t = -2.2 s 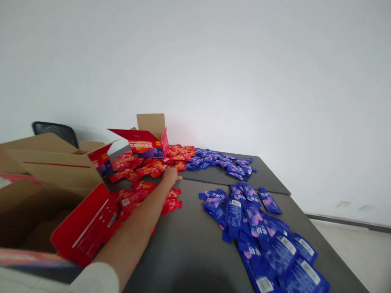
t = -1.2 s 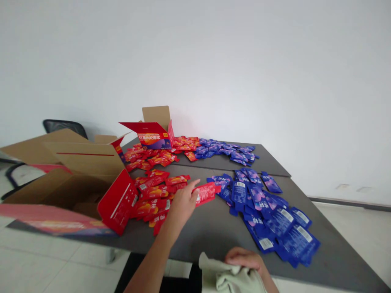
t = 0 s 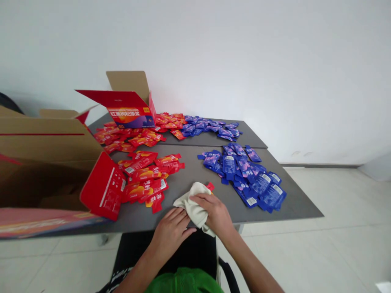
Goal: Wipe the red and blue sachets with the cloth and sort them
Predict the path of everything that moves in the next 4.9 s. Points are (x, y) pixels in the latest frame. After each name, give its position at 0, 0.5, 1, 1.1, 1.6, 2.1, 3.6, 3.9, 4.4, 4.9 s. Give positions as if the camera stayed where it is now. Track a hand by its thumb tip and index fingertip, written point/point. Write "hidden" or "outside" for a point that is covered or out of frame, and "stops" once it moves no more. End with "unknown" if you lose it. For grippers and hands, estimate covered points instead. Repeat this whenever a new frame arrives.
off-white cloth: (194, 204) (193, 204) (190, 205) (197, 200) (198, 199) (200, 196) (204, 192) (191, 204) (194, 202) (199, 196)
right hand: (203, 206)/(194, 196) (201, 204)/(191, 193) (198, 205)/(190, 194) (203, 202)/(194, 191) (205, 201)/(195, 190) (207, 198)/(198, 188) (210, 194)/(201, 184) (200, 203)/(190, 193) (201, 203)/(193, 192) (204, 198)/(196, 187)

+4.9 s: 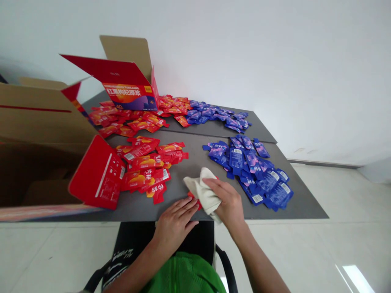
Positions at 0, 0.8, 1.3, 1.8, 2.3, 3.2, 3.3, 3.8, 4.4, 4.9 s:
off-white cloth: (205, 191) (199, 195) (191, 202) (235, 198) (243, 214) (243, 213) (244, 208) (207, 186) (206, 189) (203, 201)
left hand: (196, 216)/(197, 210) (195, 216)/(198, 210) (194, 216)/(195, 214) (204, 200)/(204, 197) (217, 185)/(213, 174) (204, 224)/(211, 214) (206, 227)/(212, 216) (207, 224)/(214, 218) (204, 222)/(214, 219) (204, 222)/(211, 222)
right hand: (209, 193)/(202, 181) (205, 198)/(197, 187) (200, 202)/(192, 191) (237, 195)/(239, 184) (243, 210)/(243, 198) (244, 206)/(243, 195) (245, 200)/(245, 190) (211, 189)/(203, 180) (210, 192)/(201, 183) (208, 202)/(199, 192)

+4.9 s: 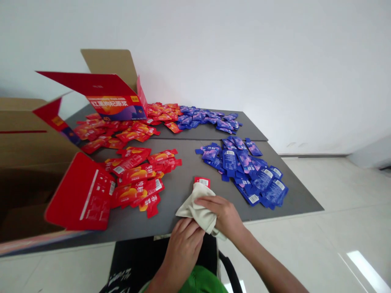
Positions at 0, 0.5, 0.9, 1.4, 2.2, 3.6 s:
off-white cloth: (199, 208) (199, 209) (206, 186) (202, 181) (205, 188) (220, 190)
left hand: (202, 230)/(209, 229) (202, 230)/(209, 230) (202, 230)/(211, 224) (202, 230)/(210, 224) (202, 229)/(210, 224) (207, 223)/(210, 213)
right hand: (205, 209)/(195, 200) (205, 209)/(195, 199) (211, 186)/(202, 176) (208, 183)/(198, 174) (210, 188)/(200, 178) (222, 188)/(219, 176)

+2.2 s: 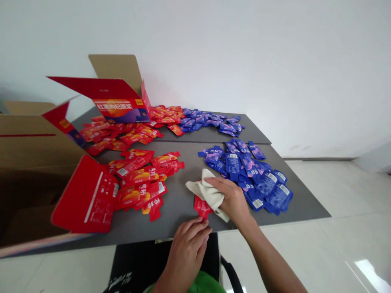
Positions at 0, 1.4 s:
off-white cloth: (208, 191) (223, 194)
left hand: (205, 234)/(213, 228) (210, 228)/(212, 218)
right hand: (213, 192)/(203, 181) (225, 192)/(222, 180)

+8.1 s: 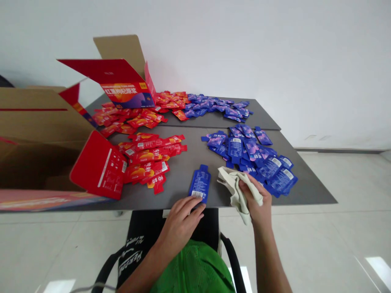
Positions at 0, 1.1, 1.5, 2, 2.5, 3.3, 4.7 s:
off-white cloth: (238, 189) (200, 190) (202, 169) (199, 181) (198, 195) (202, 174) (203, 167)
left hand: (202, 214)/(207, 205) (195, 209)/(200, 210) (194, 208)/(202, 205) (194, 209)/(202, 206) (192, 208)/(200, 210) (193, 209)/(202, 205) (193, 208)/(202, 205)
right hand: (240, 184)/(242, 175) (205, 191)/(195, 180) (206, 169)/(196, 161) (204, 181)/(193, 172) (203, 198)/(192, 189) (207, 175)/(197, 166) (208, 167)/(198, 158)

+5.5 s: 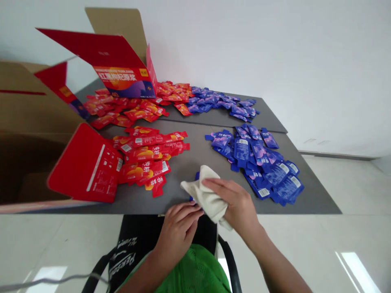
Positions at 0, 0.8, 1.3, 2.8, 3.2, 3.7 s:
off-white cloth: (208, 194) (200, 205) (224, 171) (244, 200) (204, 194) (205, 194)
blue sachet: (199, 189) (202, 188) (202, 190) (208, 185) stops
left hand: (196, 217)/(203, 216) (195, 218)/(198, 224) (202, 214)/(207, 208) (201, 222)/(208, 206) (202, 219)/(211, 213) (201, 217)/(209, 213)
right hand: (214, 195)/(202, 183) (206, 209)/(194, 198) (229, 170)/(225, 158) (247, 194)/(249, 183) (209, 195)/(200, 186) (210, 195)/(200, 185)

